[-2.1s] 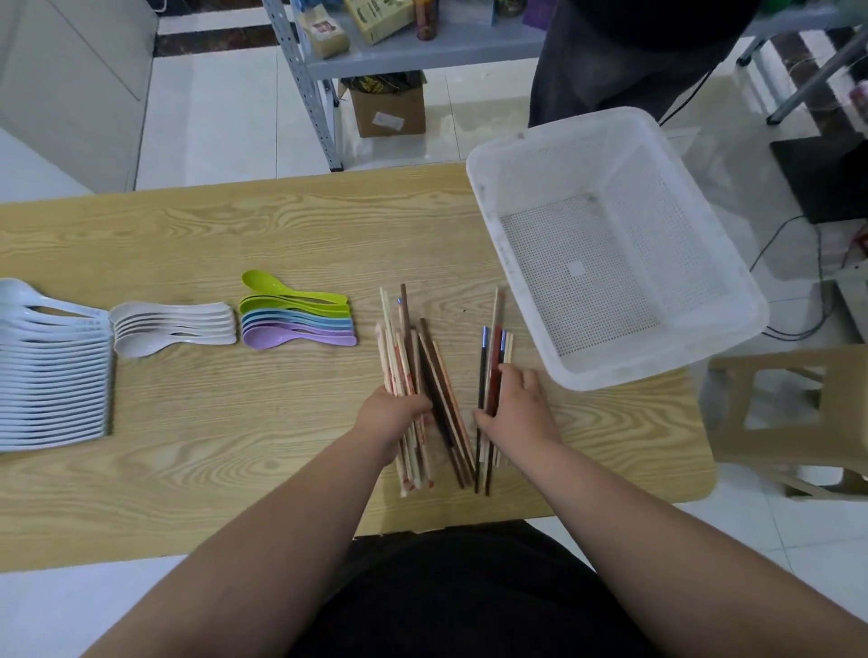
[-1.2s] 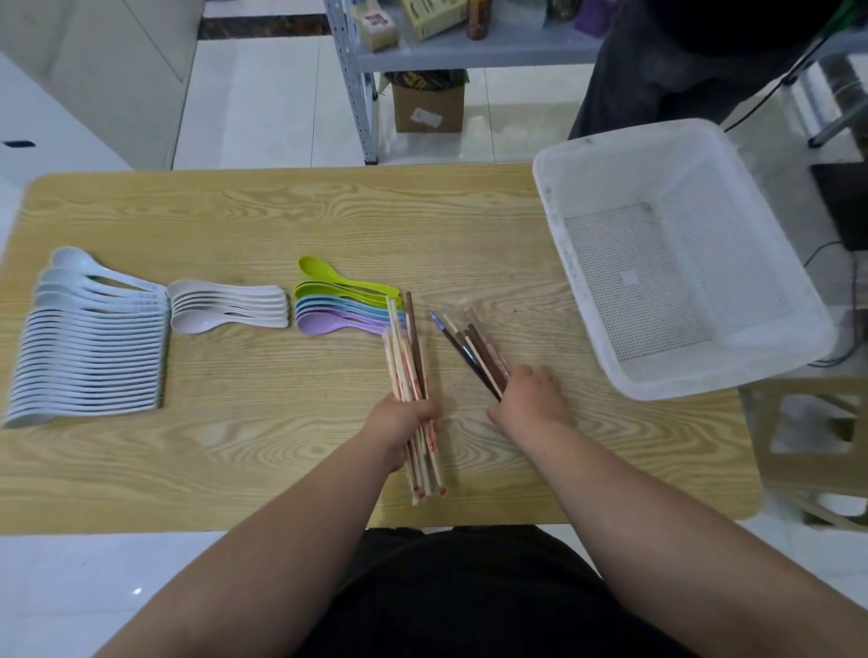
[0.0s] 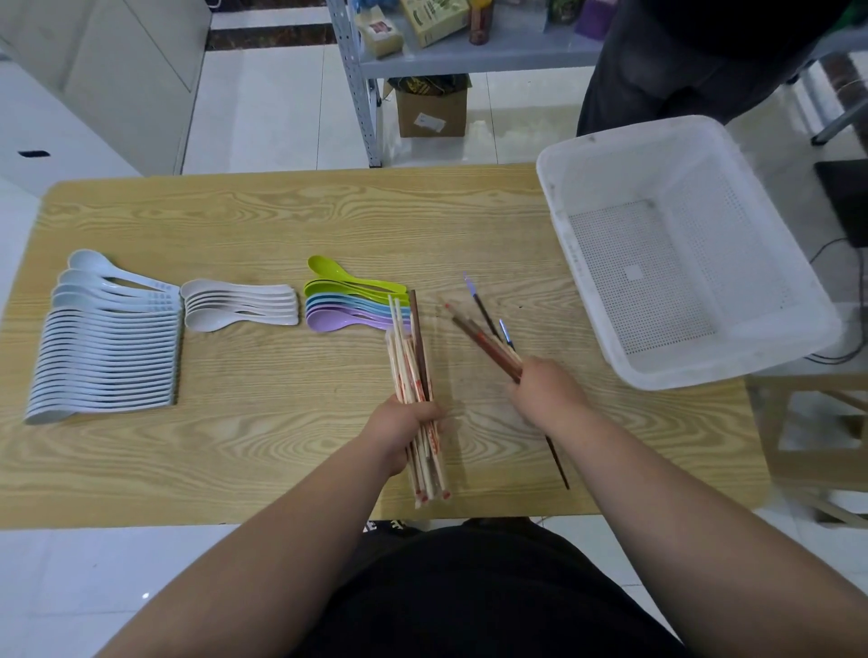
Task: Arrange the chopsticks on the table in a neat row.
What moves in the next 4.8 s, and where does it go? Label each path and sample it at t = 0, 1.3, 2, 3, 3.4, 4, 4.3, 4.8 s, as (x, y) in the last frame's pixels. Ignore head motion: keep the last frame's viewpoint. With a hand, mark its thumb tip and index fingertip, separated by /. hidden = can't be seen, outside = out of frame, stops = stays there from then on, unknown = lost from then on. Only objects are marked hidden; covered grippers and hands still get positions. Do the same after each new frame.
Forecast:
bundle of chopsticks: (418, 399) (476, 356) (484, 326) (502, 299) (493, 318) (496, 367) (489, 369) (489, 374)
left hand: (442, 415)/(440, 402) (504, 395)/(507, 366) (502, 372)/(506, 345) (518, 370)/(507, 337) (509, 356)/(503, 316) (504, 393)/(501, 378) (510, 384)/(497, 347) (504, 389)/(503, 367)
right hand: (514, 381)/(520, 377) (471, 346)/(460, 339) (474, 313)/(455, 320) (473, 285)/(482, 261) (455, 334)/(492, 271) (465, 390)/(478, 362) (456, 396)/(480, 343) (451, 390)/(471, 347)

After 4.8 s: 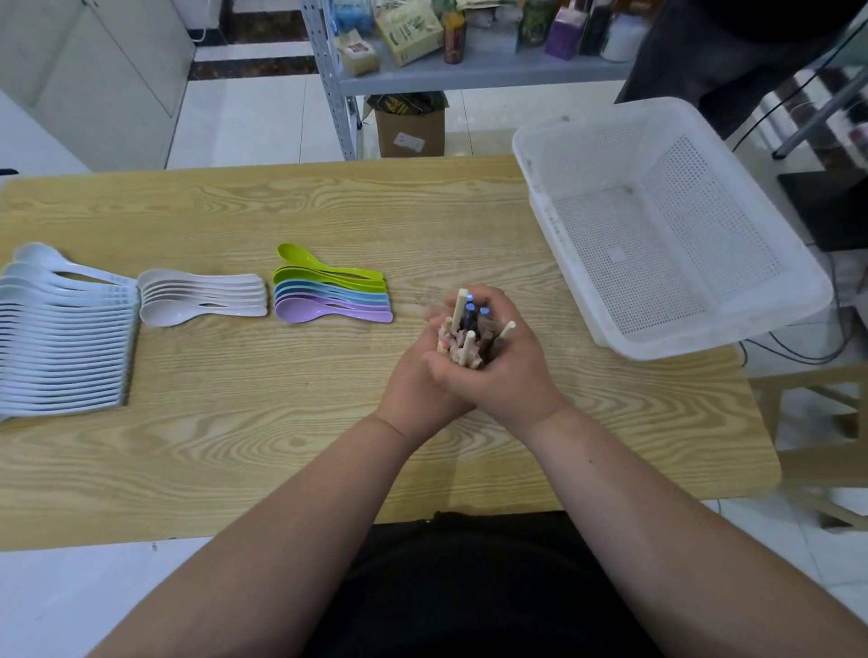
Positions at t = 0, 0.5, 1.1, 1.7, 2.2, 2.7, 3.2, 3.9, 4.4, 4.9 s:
bundle of chopsticks: (469, 339) (476, 334) (482, 325) (471, 329) (478, 324) (476, 323) (475, 307) stops
left hand: (488, 362)/(486, 338) (494, 355)/(496, 337) (501, 363)/(484, 325) (502, 320)/(485, 320) (471, 304)/(467, 312) (462, 306)/(453, 308) (474, 307)/(456, 282) (469, 319)/(454, 292) (481, 395)/(465, 318) (469, 395)/(452, 321)
right hand: (427, 353)/(447, 299) (429, 341)/(464, 252) (459, 297)/(471, 293) (495, 319)/(470, 305) (496, 315)/(494, 295) (495, 321)/(508, 287) (460, 350)/(490, 302) (477, 338)/(491, 301) (490, 394)/(497, 329) (480, 367)/(482, 318)

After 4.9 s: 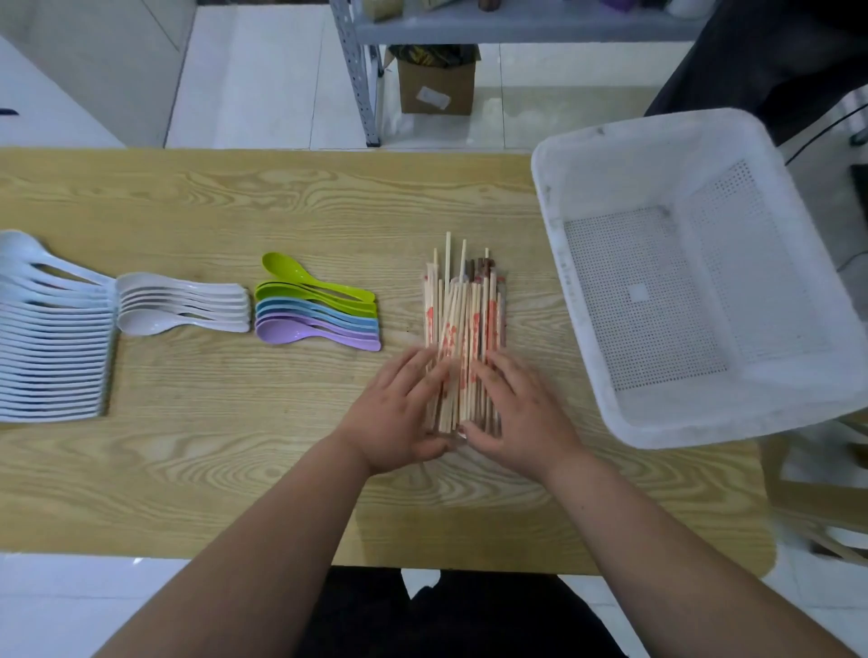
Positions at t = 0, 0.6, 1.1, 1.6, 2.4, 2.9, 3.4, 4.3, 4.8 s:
stack of multicolored spoons: (316, 308) (317, 306) (318, 314) (315, 322) (325, 310) (329, 304) (332, 302) (334, 298) (326, 303)
left hand: (452, 442)/(442, 358) (289, 325)/(280, 265) (289, 339)/(277, 306) (295, 339)/(279, 307) (296, 318)/(308, 288) (305, 320)/(314, 280) (299, 316)/(310, 279) (304, 323)/(314, 283) (308, 318)/(310, 273)
right hand: (465, 419)/(474, 359) (350, 298)/(357, 275) (350, 301)/(347, 298) (323, 349)/(350, 304) (335, 323)/(354, 287) (334, 319)/(357, 278) (338, 316)/(364, 279) (338, 309)/(362, 275) (334, 320)/(357, 272)

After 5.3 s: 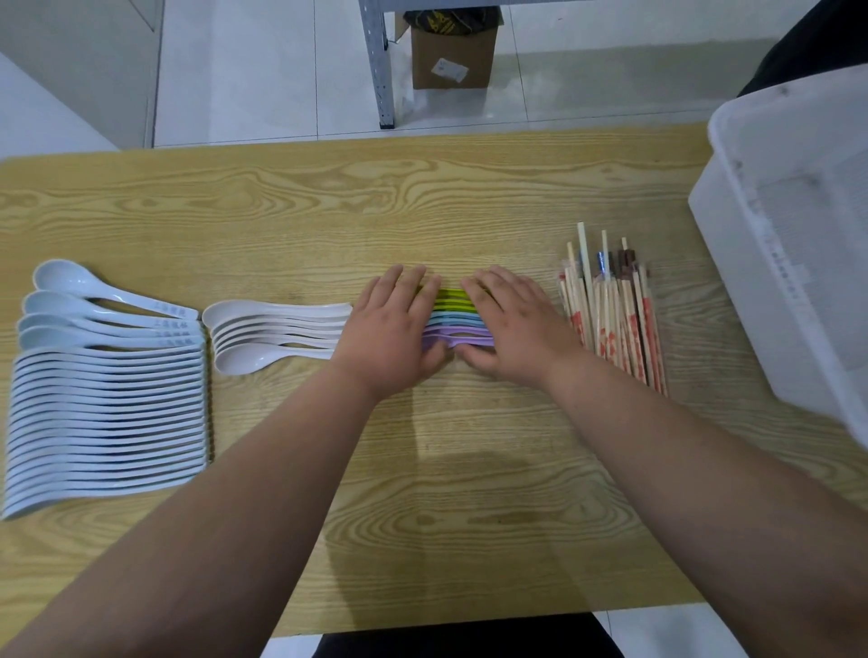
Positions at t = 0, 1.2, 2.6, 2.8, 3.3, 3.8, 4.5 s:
stack of white spoons: (281, 334) (288, 329) (298, 328) (298, 327) (301, 330) (296, 331) (333, 326)
stack of pale blue spoons: (110, 396) (110, 396) (110, 396) (110, 396) (110, 396) (110, 396) (138, 386)
left hand: (446, 342)/(428, 281) (263, 357)/(256, 314) (273, 355)/(270, 312) (271, 352)/(270, 308) (274, 350)/(269, 303) (274, 354)/(253, 294) (107, 416)/(106, 356)
right hand: (458, 343)/(469, 278) (315, 347)/(305, 314) (297, 342)/(310, 305) (298, 342)/(309, 305) (305, 352)/(310, 296) (298, 362)/(291, 289) (180, 362)/(176, 325)

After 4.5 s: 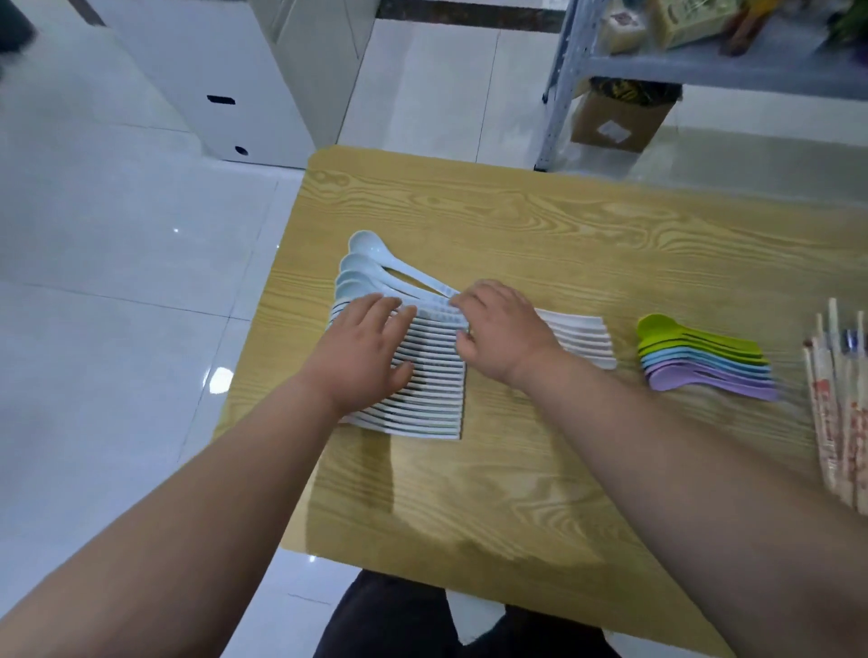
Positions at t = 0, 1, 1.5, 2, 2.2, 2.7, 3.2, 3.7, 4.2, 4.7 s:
left hand: (409, 365)/(401, 316) (380, 434)/(389, 367) (377, 424)/(386, 361) (378, 421)/(387, 359) (378, 420)/(386, 359) (374, 416)/(380, 353) (374, 416)/(381, 351) (373, 416)/(380, 352) (371, 418)/(387, 353) (387, 422)/(396, 350)
right hand: (464, 336)/(459, 305) (413, 286)/(406, 270) (406, 300)/(407, 280) (393, 293)/(399, 278) (371, 279)/(361, 246) (388, 291)/(393, 272) (393, 305)/(409, 280) (391, 305)/(408, 287) (391, 308)/(413, 287) (390, 308)/(416, 268)

